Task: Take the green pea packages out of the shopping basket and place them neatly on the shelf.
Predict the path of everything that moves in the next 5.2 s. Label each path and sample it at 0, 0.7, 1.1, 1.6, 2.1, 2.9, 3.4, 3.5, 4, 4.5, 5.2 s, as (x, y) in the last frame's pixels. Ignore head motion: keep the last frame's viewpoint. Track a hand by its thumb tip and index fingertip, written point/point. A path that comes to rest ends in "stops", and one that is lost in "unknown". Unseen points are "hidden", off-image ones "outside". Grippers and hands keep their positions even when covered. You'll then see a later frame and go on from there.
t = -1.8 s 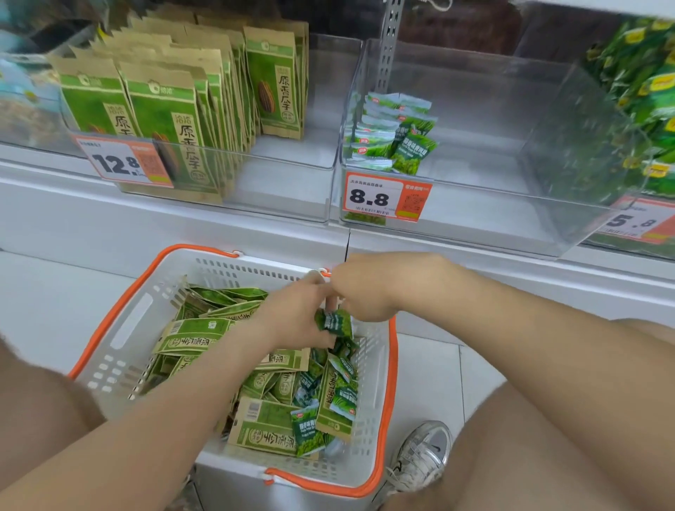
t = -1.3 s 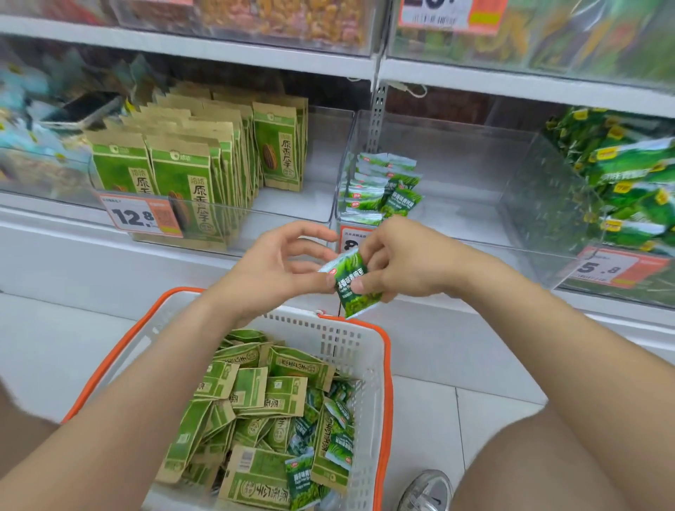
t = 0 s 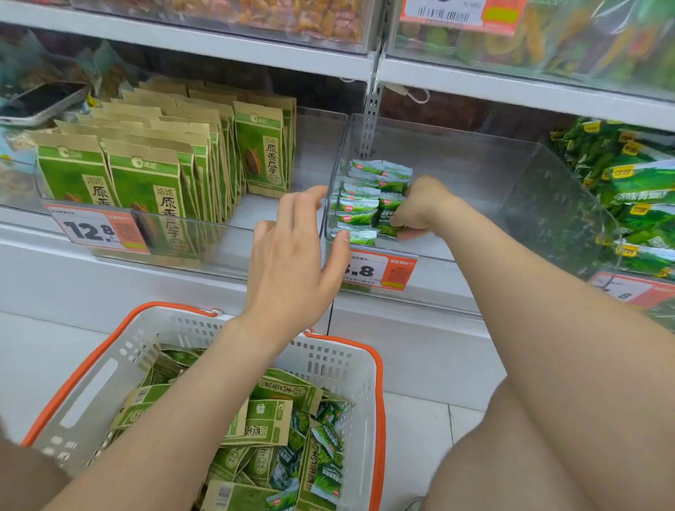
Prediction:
small green pea packet: (283, 499) (283, 499) (283, 499) (280, 507) (342, 364) (400, 219) (389, 222) (389, 222) (401, 237) stops
small green pea packet: (327, 482) (327, 482) (327, 482) (327, 482) (327, 482) (327, 482) (327, 482) (327, 482) (327, 482) (332, 487) (350, 401)
left hand: (341, 229)/(324, 193) (323, 273)/(317, 280) (296, 463)/(275, 468) (274, 481)/(273, 485) (326, 331)/(327, 344) (353, 238)/(355, 239) (347, 238)/(350, 245) (346, 239)/(349, 245) (324, 259)/(321, 252) (315, 496)/(322, 474) (343, 366)/(331, 382)
right hand: (395, 220)/(403, 216) (358, 225)/(371, 239) (344, 439)/(357, 450) (338, 418)/(343, 427) (338, 377)/(373, 353) (406, 224)/(423, 213) (391, 220)/(422, 216) (392, 215)/(425, 215) (360, 336)/(383, 337) (358, 421)/(372, 430) (395, 367)/(398, 379)

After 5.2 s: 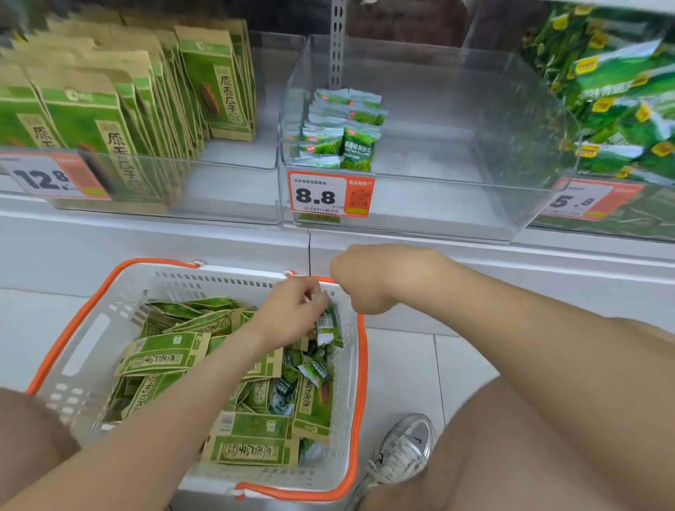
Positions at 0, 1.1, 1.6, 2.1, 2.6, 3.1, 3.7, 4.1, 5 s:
small green pea packet: (328, 325) (371, 113) (357, 146) stops
small green pea packet: (312, 370) (312, 370) (312, 370) (312, 370) (319, 368) (323, 339) (332, 284) (328, 215) (368, 157)
left hand: (321, 296)/(310, 310) (307, 168)/(309, 152) (306, 174)/(311, 163) (287, 182)/(288, 162) (312, 352)/(306, 359) (306, 381)/(318, 374) (315, 290)/(322, 272) (300, 192)/(299, 186) (311, 186)/(310, 156)
right hand: (365, 287)/(367, 295) (370, 110)/(365, 111) (363, 158)/(382, 150) (383, 120)/(399, 139) (337, 311)/(343, 305) (332, 304)/(331, 296) (322, 270)/(351, 274) (326, 209)/(331, 216) (362, 170)/(382, 142)

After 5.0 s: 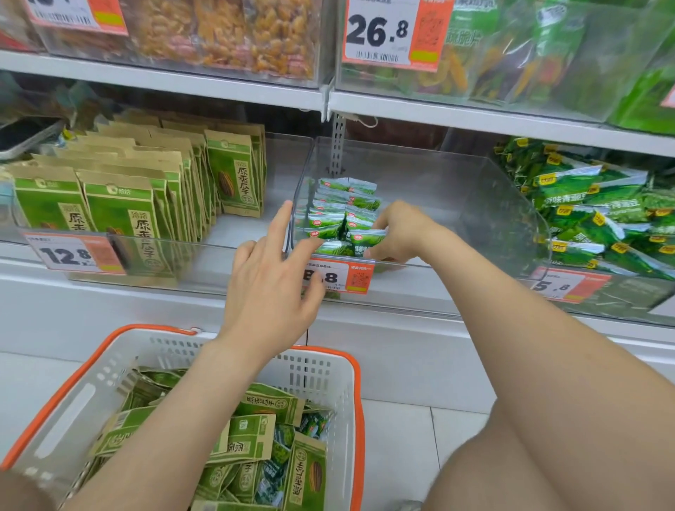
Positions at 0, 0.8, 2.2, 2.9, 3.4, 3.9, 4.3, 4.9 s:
green and tan sunflower seed bag: (221, 436) (221, 436) (218, 434) (192, 239) (203, 190) (226, 181) (226, 179) (218, 196)
left hand: (316, 272)/(315, 244) (278, 279)/(282, 265) (220, 416)/(226, 416) (132, 169)/(150, 164) (207, 231)/(175, 148) (168, 220)/(156, 159) (167, 213)/(154, 160) (181, 285)/(179, 290)
right hand: (361, 253)/(378, 227) (338, 210)/(346, 226) (278, 372)/(289, 368) (189, 205)/(204, 204) (226, 157)/(240, 181) (238, 171)/(252, 163) (239, 173)/(266, 160) (237, 188)/(244, 192)

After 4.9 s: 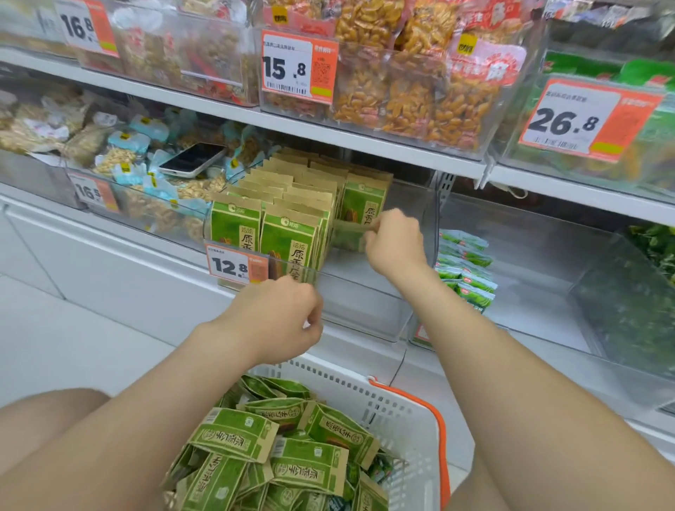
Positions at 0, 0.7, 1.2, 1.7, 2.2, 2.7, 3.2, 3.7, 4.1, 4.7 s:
green and tan sunflower seed bag: (351, 236) (356, 218) (352, 214) (359, 223) (359, 223) (359, 223) (359, 223) hidden hidden hidden
green and tan sunflower seed bag: (234, 433) (234, 433) (234, 433) (231, 432) (228, 430) (299, 417) (346, 338) (364, 209) (357, 228) (356, 225)
left hand: (324, 316)/(319, 319) (337, 262)/(317, 267) (318, 282)/(315, 284) (267, 452)/(260, 451) (262, 447)/(270, 445) (283, 367)/(297, 379) (328, 288)/(331, 300) (316, 248)/(310, 214) (321, 260)/(308, 205) (319, 257)/(310, 238)
right hand: (371, 232)/(374, 235) (376, 200)/(387, 198) (356, 213)/(357, 207) (312, 385)/(316, 383) (322, 406)/(330, 408) (335, 363)/(343, 357) (350, 304)/(360, 306) (378, 204)/(387, 206) (374, 224)/(389, 212) (366, 240)/(377, 224)

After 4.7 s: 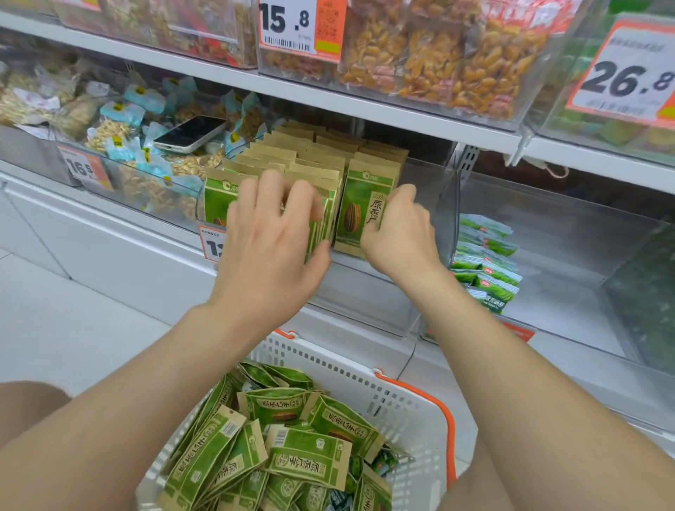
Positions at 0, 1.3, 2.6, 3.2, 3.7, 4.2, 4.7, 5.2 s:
green and tan sunflower seed bag: (307, 455) (315, 506) (410, 222) (407, 219) (368, 216) (404, 172) (363, 218) (358, 229)
left hand: (323, 242)/(313, 220) (293, 506)/(330, 457) (340, 211)/(354, 253) (374, 257)/(357, 226) (320, 187)/(292, 171) (318, 196)/(316, 169) (328, 244)/(307, 182) (311, 258)/(299, 180)
right hand: (377, 223)/(389, 206) (378, 417)/(374, 409) (399, 234)/(435, 215) (426, 227)/(428, 230) (398, 250)/(408, 234) (418, 181)/(419, 169) (377, 208)/(382, 211) (380, 227)/(396, 216)

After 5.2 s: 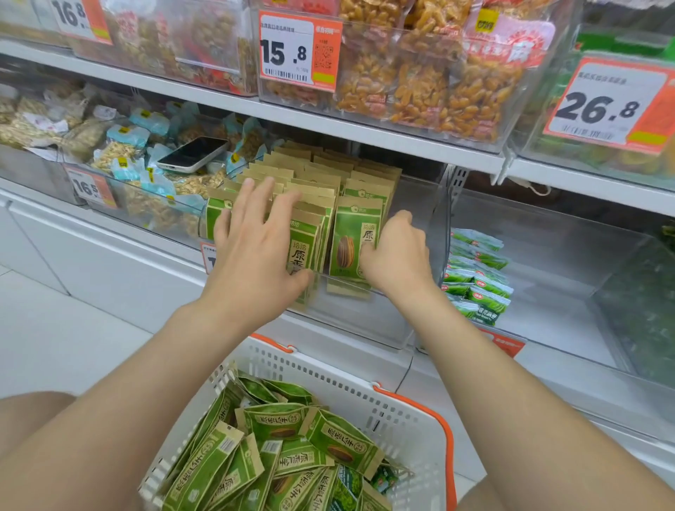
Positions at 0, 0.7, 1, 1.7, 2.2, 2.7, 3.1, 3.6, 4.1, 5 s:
green and tan sunflower seed bag: (354, 244) (368, 297) (368, 297) (368, 297) (368, 297) (368, 297) (368, 297) (368, 297) (361, 204) (356, 189)
green and tan sunflower seed bag: (274, 420) (288, 422) (294, 422) (346, 409) (337, 379) (376, 254) (381, 213) (356, 267) (359, 259) (354, 235)
left hand: (310, 273)/(298, 199) (279, 438)/(288, 410) (280, 435)/(291, 400) (339, 383)/(327, 393) (365, 333)/(361, 336) (344, 252)/(358, 262) (362, 286)/(349, 234) (314, 261)/(313, 206) (311, 261)/(316, 212) (313, 259)/(315, 206)
right hand: (375, 243)/(391, 232) (361, 412)/(365, 418) (360, 414)/(364, 416) (368, 384)/(384, 377) (338, 373)/(352, 312) (379, 257)/(383, 244) (393, 214)/(399, 214) (359, 259)/(385, 249) (340, 267)/(370, 250) (331, 259)/(359, 246)

